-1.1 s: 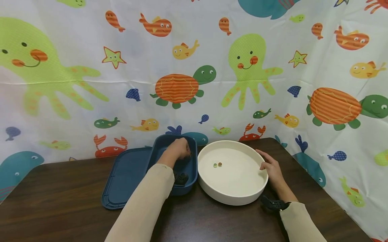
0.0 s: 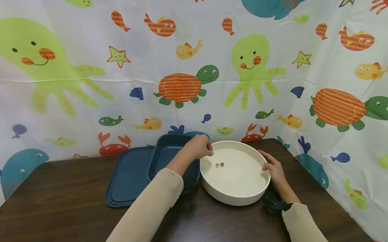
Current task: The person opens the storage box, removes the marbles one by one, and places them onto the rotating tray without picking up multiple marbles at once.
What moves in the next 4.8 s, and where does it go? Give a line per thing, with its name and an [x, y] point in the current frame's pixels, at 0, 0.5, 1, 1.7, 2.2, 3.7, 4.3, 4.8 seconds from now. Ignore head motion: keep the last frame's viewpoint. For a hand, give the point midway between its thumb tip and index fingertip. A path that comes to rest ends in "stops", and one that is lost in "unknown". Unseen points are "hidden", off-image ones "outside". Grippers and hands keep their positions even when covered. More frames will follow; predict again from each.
yellow-green marble: [213, 153] [227, 160] [227, 162] stops
amber-brown marble: hidden hidden hidden hidden hidden hidden [197, 154] [212, 154]
left hand: [200, 153] [214, 159] [214, 161] [214, 157] [197, 147] [181, 163] [185, 154] [198, 153]

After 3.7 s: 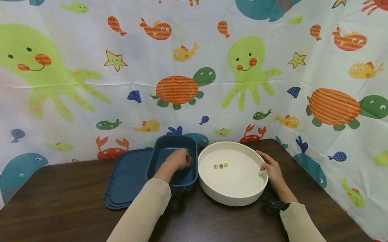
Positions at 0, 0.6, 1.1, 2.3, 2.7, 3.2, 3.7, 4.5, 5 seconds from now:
amber-brown marble: hidden [193, 155] [209, 154] hidden [209, 163] stops
left hand: [179, 165] [184, 155] [196, 155] [207, 162] [206, 153] [183, 147] [178, 157] [179, 160] [182, 148]

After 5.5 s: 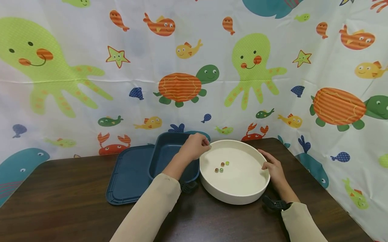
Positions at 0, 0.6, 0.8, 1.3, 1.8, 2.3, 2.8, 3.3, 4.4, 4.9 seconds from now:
green glass marble: [210, 147] [226, 158] [227, 160] [227, 163] [228, 166] stops
left hand: [198, 147] [210, 156] [210, 158] [211, 161] [211, 152] [187, 144] [180, 154] [178, 156] [181, 159] [183, 151]

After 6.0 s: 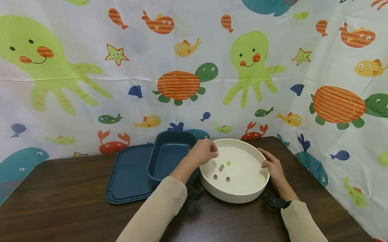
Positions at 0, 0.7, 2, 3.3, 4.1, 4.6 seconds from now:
grey glass marble: [217, 154] hidden [224, 161] stops
left hand: [205, 153] [211, 161] [184, 142] [179, 156] [180, 153] [184, 146]

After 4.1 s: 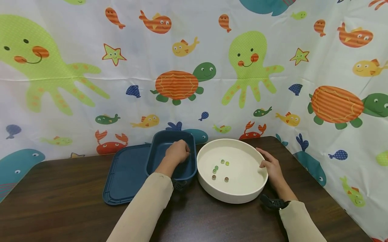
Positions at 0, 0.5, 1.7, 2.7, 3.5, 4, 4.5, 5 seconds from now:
green glass marble: hidden [194, 147] [218, 160] [214, 165] stops
left hand: [178, 153] [182, 146] [206, 160] [195, 145] [176, 153] [178, 155] [178, 157] [180, 150]

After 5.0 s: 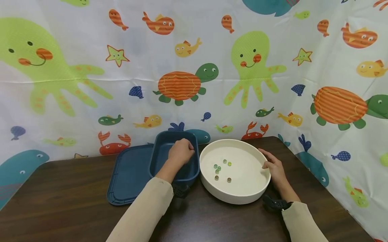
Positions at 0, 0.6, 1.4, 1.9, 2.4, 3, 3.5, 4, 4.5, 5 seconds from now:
clear yellow-green marble: [193, 152] [214, 150] [220, 159] stops
left hand: [182, 150] [202, 149] [209, 158] [208, 161] [204, 146] [177, 142] [179, 149] [180, 155] [179, 153] [181, 146]

